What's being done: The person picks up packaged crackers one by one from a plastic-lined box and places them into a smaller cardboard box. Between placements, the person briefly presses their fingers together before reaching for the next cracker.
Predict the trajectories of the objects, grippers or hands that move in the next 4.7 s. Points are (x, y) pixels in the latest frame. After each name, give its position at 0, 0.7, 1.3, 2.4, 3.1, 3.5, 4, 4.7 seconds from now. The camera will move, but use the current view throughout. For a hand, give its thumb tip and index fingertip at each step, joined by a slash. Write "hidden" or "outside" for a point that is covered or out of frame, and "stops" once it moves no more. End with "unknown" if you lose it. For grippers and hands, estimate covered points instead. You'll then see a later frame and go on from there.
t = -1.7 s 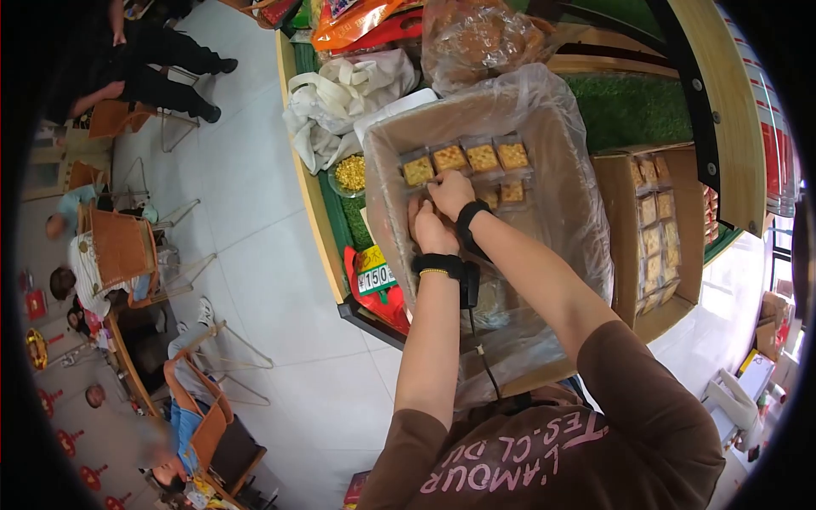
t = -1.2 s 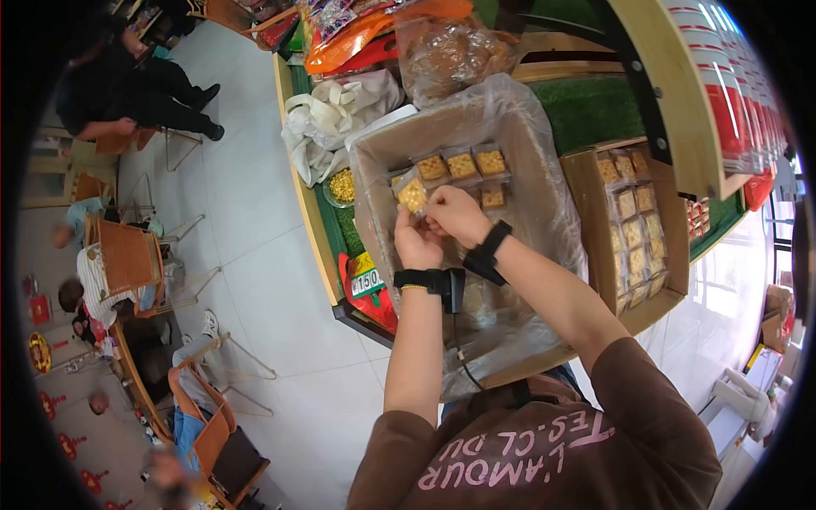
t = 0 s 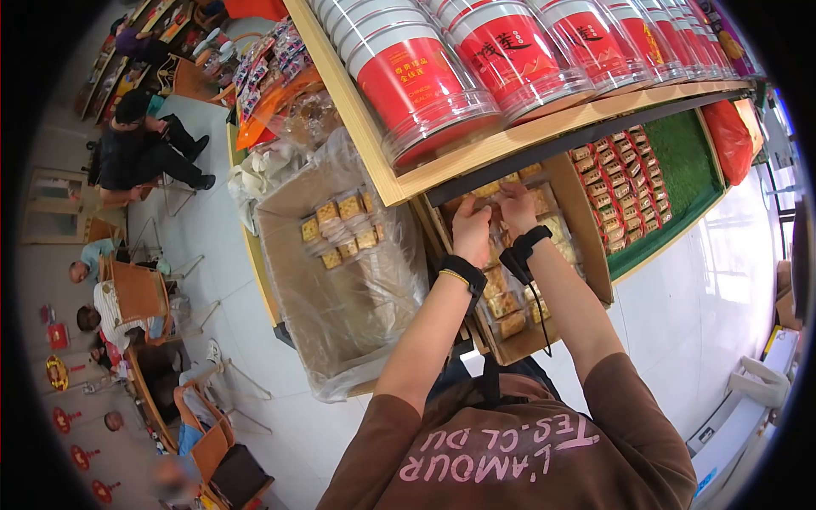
wrapped square cracker: (328, 213) (328, 213) (328, 213) (330, 215) (342, 236) (493, 206) hidden hidden
left hand: (490, 207)/(478, 193) (432, 237)/(436, 219) (345, 282)/(353, 280) (319, 224)/(322, 221) (314, 270)/(320, 260) (485, 250)/(483, 227) (526, 189)/(519, 176) (513, 230)/(514, 211)
right hand: (497, 195)/(500, 186) (453, 229)/(450, 218) (337, 271)/(345, 259) (327, 227)/(335, 217) (345, 258)/(347, 249) (510, 229)/(512, 214) (527, 182)/(527, 170) (516, 189)/(513, 182)

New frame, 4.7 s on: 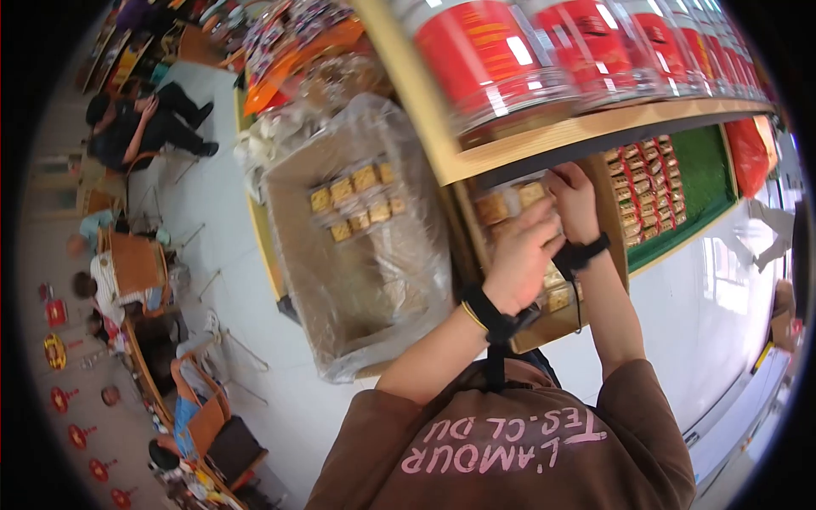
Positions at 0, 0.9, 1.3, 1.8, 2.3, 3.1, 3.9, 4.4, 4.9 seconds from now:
wrapped square cracker: (365, 178) (365, 178) (365, 178) (360, 182) (370, 234) (564, 190) stops
left hand: (555, 219)/(554, 199) (273, 224)/(284, 208) (350, 198)/(351, 190) (349, 201)/(352, 195) (354, 240)/(359, 226) (567, 170)/(557, 157) (561, 198)/(564, 184) (305, 283)/(329, 251) (338, 202)/(345, 195)
right hand: (551, 175)/(547, 167) (330, 209)/(334, 199) (378, 196)/(384, 182) (369, 193)/(368, 188) (389, 256)/(389, 249) (581, 174)/(578, 165) (572, 209)/(567, 192) (344, 284)/(343, 264) (377, 194)/(379, 190)

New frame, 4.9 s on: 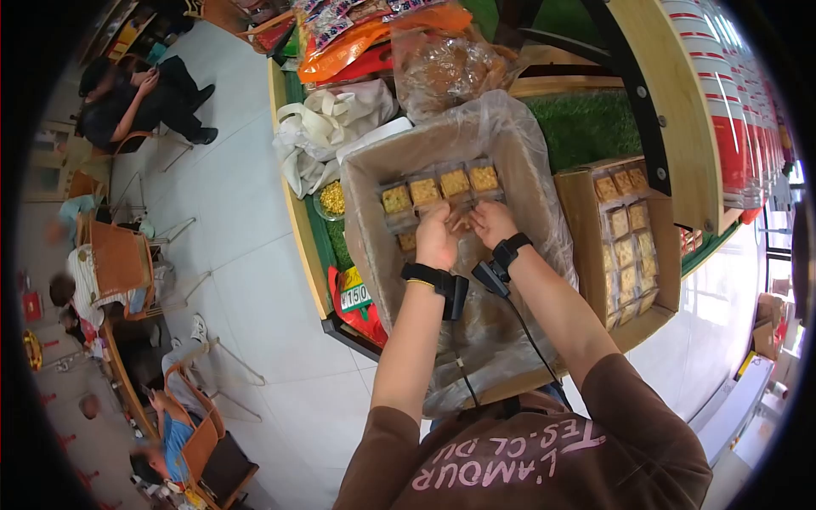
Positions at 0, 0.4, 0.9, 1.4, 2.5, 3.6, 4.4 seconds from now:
wrapped square cracker: (483, 178) (483, 178) (472, 206) (595, 245) hidden (624, 184) (624, 184)
left hand: (445, 207)/(448, 199) (455, 210)/(460, 205) (458, 212)/(459, 208) (601, 254)/(589, 240) (664, 200)/(663, 195) (448, 269)/(458, 249) (417, 217)/(419, 213)
right hand: (478, 203)/(477, 198) (487, 193)/(483, 194) (486, 217)/(485, 219) (624, 271)/(618, 257) (654, 198)/(653, 193) (480, 244)/(475, 229) (436, 204)/(442, 201)

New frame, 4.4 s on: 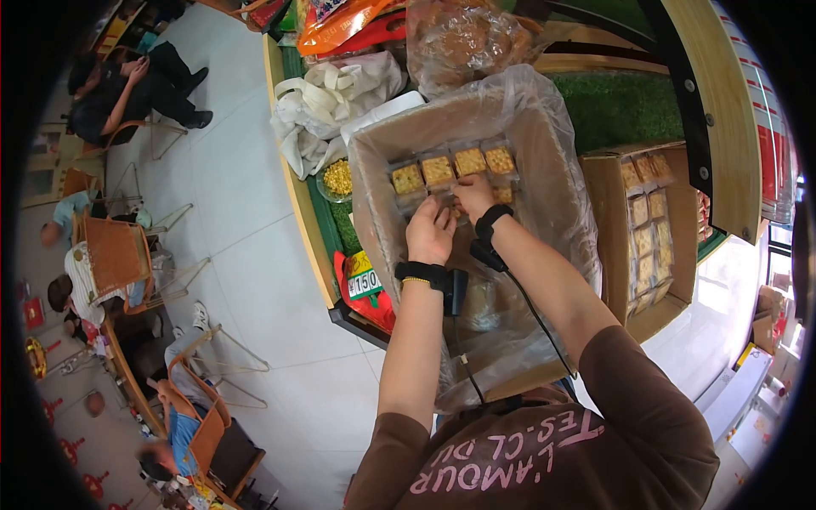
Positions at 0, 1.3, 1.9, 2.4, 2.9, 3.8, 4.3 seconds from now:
wrapped square cracker: (437, 171) (648, 251) (637, 181) hidden hidden (629, 175) (629, 175)
left hand: (432, 200)/(434, 195) (658, 270)/(654, 249) (679, 201)/(672, 193) (675, 188)/(672, 186) (684, 222)/(683, 212) (604, 284)/(610, 264) (573, 284)/(582, 255)
right hand: (451, 184)/(457, 182) (670, 269)/(666, 256) (664, 190)/(660, 180) (648, 194)/(646, 181) (688, 230)/(678, 214) (631, 297)/(625, 275) (591, 293)/(584, 267)

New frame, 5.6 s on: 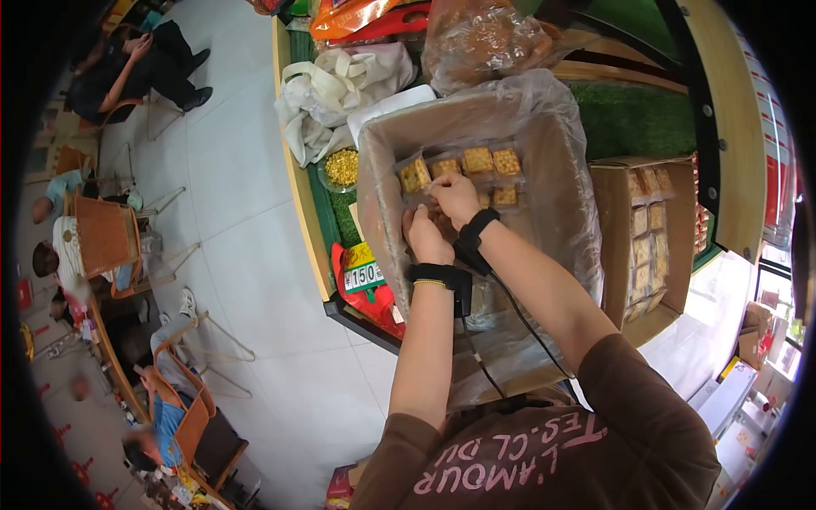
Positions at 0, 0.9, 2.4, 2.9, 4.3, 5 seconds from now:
wrapped square cracker: (414, 176) (653, 229) (627, 196) stops
wrapped square cracker: (445, 167) (445, 167) (445, 167) (445, 167) (445, 173) (554, 229)
left hand: (421, 204)/(421, 200) (656, 251)/(650, 240) (673, 270)/(674, 255) (568, 285)/(575, 271) (439, 210)/(442, 207) (548, 250)/(543, 231)
right hand: (430, 186)/(431, 186) (673, 254)/(666, 241) (682, 282)/(678, 262) (602, 294)/(598, 273) (458, 188)/(459, 187) (583, 263)/(579, 261)

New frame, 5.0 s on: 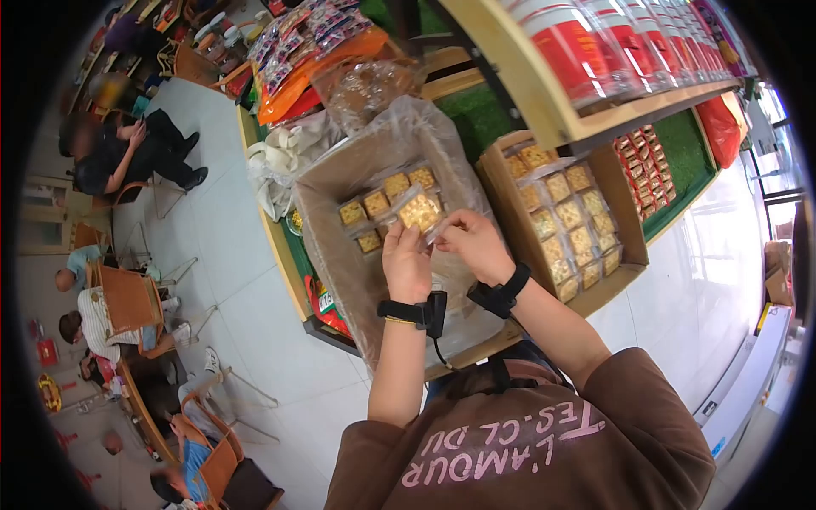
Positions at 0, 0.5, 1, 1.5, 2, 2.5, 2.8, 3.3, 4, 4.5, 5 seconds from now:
wrapped square cracker: (420, 212) (535, 177) (532, 188) (529, 198) stops
wrapped square cracker: (396, 186) (396, 186) (396, 186) (396, 186) (396, 186) (396, 186) (396, 186) (395, 188) (448, 209) (561, 209) hidden
left hand: (412, 227)/(410, 215) (541, 193)/(525, 181) (546, 197)/(528, 190) (506, 205)/(500, 194) (382, 238)/(389, 221) (368, 216)/(373, 212) (376, 204)/(381, 201) (377, 206)/(384, 203) (441, 227)/(433, 213) (585, 235)/(575, 218) (583, 237)/(561, 224)
right hand: (445, 230)/(443, 229) (559, 192)/(556, 193) (533, 178)/(528, 181) (554, 187)/(549, 180) (426, 231)/(419, 224) (406, 204)/(406, 206) (412, 197)/(414, 198) (408, 192)/(408, 193) (477, 227)/(475, 224) (577, 221)/(572, 222) (548, 213)/(546, 209)

